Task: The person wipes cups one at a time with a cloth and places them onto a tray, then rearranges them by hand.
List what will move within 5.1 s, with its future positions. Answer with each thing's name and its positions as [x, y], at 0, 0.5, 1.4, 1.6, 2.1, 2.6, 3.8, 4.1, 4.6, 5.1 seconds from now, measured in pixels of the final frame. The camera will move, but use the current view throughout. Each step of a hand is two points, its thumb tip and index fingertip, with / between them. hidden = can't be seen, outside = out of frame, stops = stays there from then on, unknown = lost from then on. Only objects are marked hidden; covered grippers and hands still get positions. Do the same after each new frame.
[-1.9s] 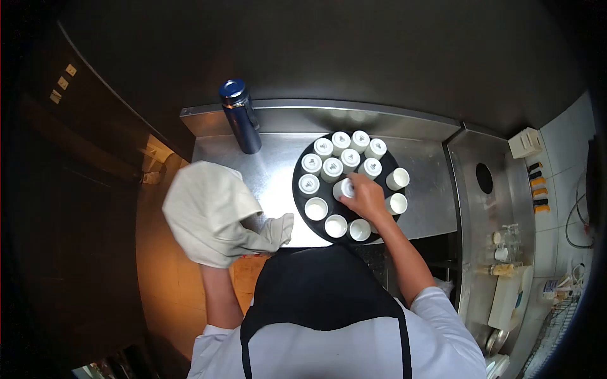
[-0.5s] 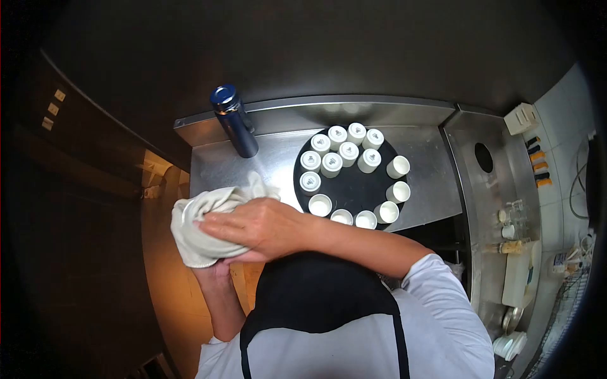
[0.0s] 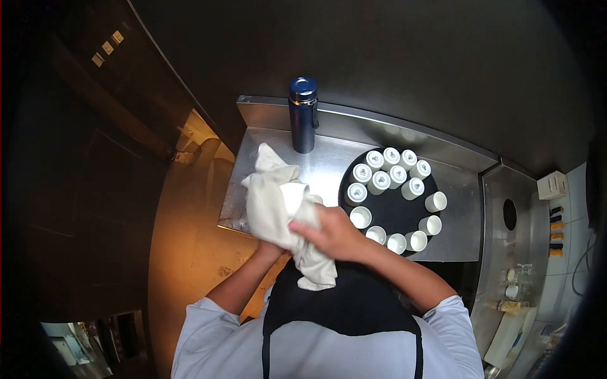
off-white cloth: [280, 213] [278, 204] [279, 205] [279, 199] [285, 210] [265, 222] [273, 210] [326, 233] [287, 221] [259, 188]
small white cup: [293, 197] [301, 203] [266, 174] [315, 194] [433, 174] [434, 181] stops
small white cup: [414, 188] [414, 188] [414, 188] [414, 188] [414, 188] [414, 188] [416, 181] [332, 204] [271, 195] [216, 176]
left hand: [292, 206]/[291, 183] [292, 205]/[291, 184] [241, 168]/[254, 161] [292, 181]/[295, 176] [258, 201]/[263, 179] [221, 226]/[228, 195] [252, 205]/[252, 177] [347, 214]/[330, 183] [298, 202]/[282, 174] [192, 175]/[210, 156]
right hand: [294, 225]/[291, 205] [300, 229]/[301, 205] [319, 216]/[330, 183] [315, 221]/[326, 173] [428, 181]/[442, 166] [431, 186]/[439, 173] [411, 197]/[421, 177] [338, 222]/[344, 184] [297, 236]/[295, 187] [300, 222]/[295, 198]

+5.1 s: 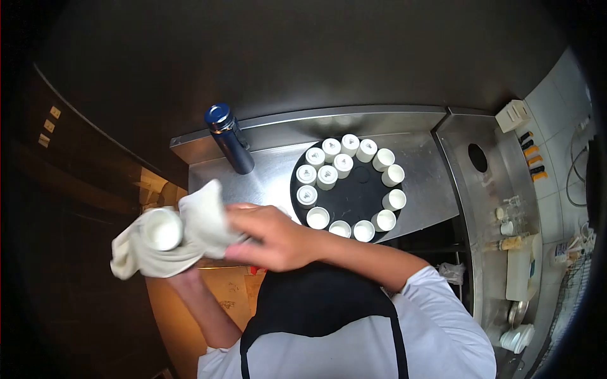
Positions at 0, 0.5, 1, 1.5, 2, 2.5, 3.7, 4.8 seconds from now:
off-white cloth: [194, 232] [240, 233] [237, 230] [226, 237] [241, 231] [232, 241] [231, 243] [266, 254]
small white cup: [162, 230] [219, 217] [232, 226] [245, 235] [246, 232] [248, 229] [372, 191] [370, 194]
small white cup: [342, 165] [342, 165] [342, 165] [342, 165] [342, 165] [342, 165] [342, 165] [277, 224]
left hand: [142, 236]/[151, 214] [195, 225]/[203, 207] [212, 215]/[225, 196] [242, 232]/[245, 221] [239, 219]/[239, 204] [237, 227]/[240, 215] [236, 227]/[227, 207] [289, 226]/[288, 215]
right hand: [231, 256]/[219, 236] [247, 237]/[249, 224] [257, 245]/[247, 220] [270, 260]/[253, 244] [272, 252]/[260, 241] [260, 257]/[250, 237] [374, 202]/[373, 179] [289, 233]/[289, 204]

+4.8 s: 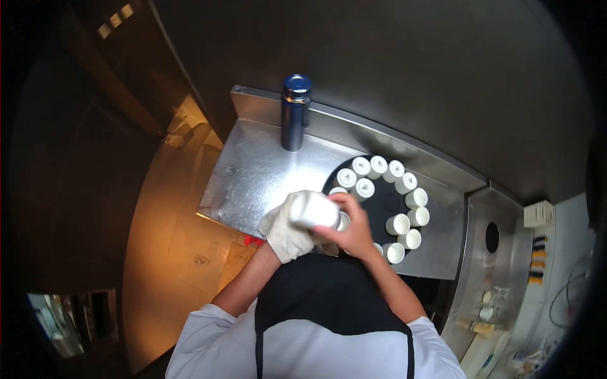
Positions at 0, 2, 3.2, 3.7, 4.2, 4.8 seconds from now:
off-white cloth: [288, 234] [270, 200] [240, 206] [277, 212] [262, 207] [259, 206]
small white cup: [314, 211] hidden [250, 180] [362, 205] [374, 217] [379, 217]
small white cup: [363, 189] [363, 189] [363, 189] [363, 189] [363, 189] [359, 178]
left hand: [323, 218]/[325, 208] [276, 187]/[281, 178] [231, 168]/[249, 165] [288, 197]/[292, 189] [239, 188]/[263, 172] [253, 185]/[268, 171]
right hand: [319, 225]/[332, 198] [303, 227]/[294, 216] [290, 220]/[303, 183] [358, 212]/[371, 187] [370, 212]/[382, 193] [361, 189]/[370, 165]

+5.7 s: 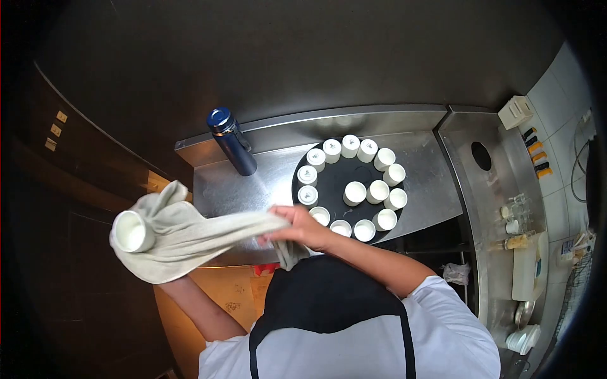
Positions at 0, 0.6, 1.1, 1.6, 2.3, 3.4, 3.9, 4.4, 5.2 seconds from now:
off-white cloth: [182, 240] [211, 240] [234, 237] [239, 222] [226, 240] [228, 252] [230, 256] [231, 257] [208, 254]
small white cup: [132, 232] [234, 225] [242, 218] [253, 220] [241, 233] [355, 177] [340, 180] stops
left hand: [122, 228]/[131, 206] [235, 237]/[220, 212] [232, 236]/[229, 221] [237, 210]/[243, 198] [220, 230]/[227, 208] [194, 247]/[198, 236] [195, 256]/[200, 243] [198, 260]/[201, 246] [188, 243]/[192, 220]
right hand: [267, 235]/[261, 228] [241, 244]/[238, 238] [248, 216]/[247, 223] [259, 246]/[258, 228] [250, 240]/[239, 228] [357, 179]/[364, 164] [358, 193]/[364, 182] [353, 193]/[355, 182] [300, 203]/[310, 186]

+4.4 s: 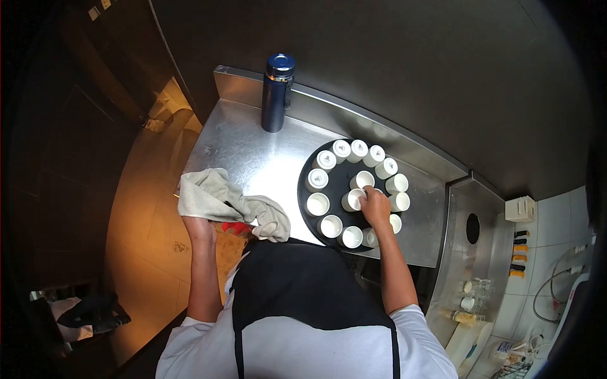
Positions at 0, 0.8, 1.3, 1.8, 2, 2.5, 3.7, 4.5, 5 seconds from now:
off-white cloth: [222, 201] [206, 187] [259, 193] [255, 199] [202, 156] [234, 169] [250, 183] stops
small white cup: [317, 180] [316, 180] [306, 166] [247, 162] [133, 124] hidden [249, 172] hidden hidden
left hand: [188, 188]/[196, 176] [191, 165]/[207, 144] [257, 170]/[276, 156] [248, 151]/[273, 142] [136, 124]/[166, 100] [222, 159]/[229, 136] [235, 162]/[251, 154] [248, 170]/[255, 164] [244, 159]/[255, 155]
right hand: [360, 199]/[366, 190] [311, 183]/[327, 172] [312, 186]/[322, 161] [275, 220]/[278, 178] [263, 237]/[260, 223] [251, 205]/[248, 179] [267, 206]/[268, 196] [275, 220]/[268, 207] [268, 214]/[267, 203]

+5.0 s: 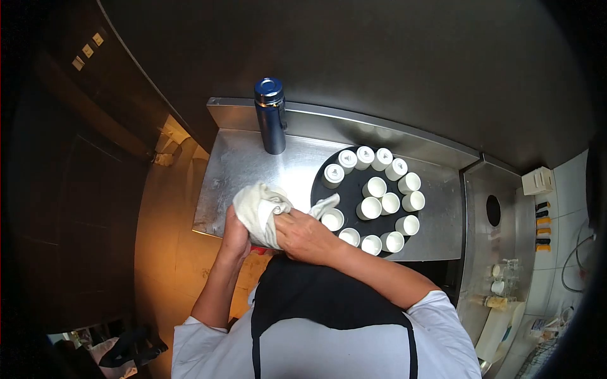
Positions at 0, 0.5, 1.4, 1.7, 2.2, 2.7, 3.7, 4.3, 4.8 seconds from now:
off-white cloth: [261, 213] [224, 219] [210, 217] [182, 209] [250, 218] [261, 239] [198, 220] [230, 236] [232, 234]
small white cup: hidden [247, 214] [316, 194] stops
small white cup: [333, 175] [333, 175] [333, 175] [333, 175] [329, 173] [266, 200] [197, 207] [227, 220] [252, 230]
left hand: [248, 195]/[259, 188] [215, 203]/[228, 192] [184, 225]/[197, 197] [151, 201]/[162, 173] [253, 207]/[260, 188] [290, 212]/[284, 192] [193, 195]/[205, 185] [228, 211]/[242, 196] [266, 228]/[254, 208]
right hand: [282, 243]/[278, 233] [258, 236]/[253, 196] [322, 205]/[332, 184] [319, 209]/[332, 189] [322, 176]/[336, 167] [273, 217]/[282, 187] [239, 222]/[211, 201] [247, 248]/[230, 213] [260, 256]/[247, 233]

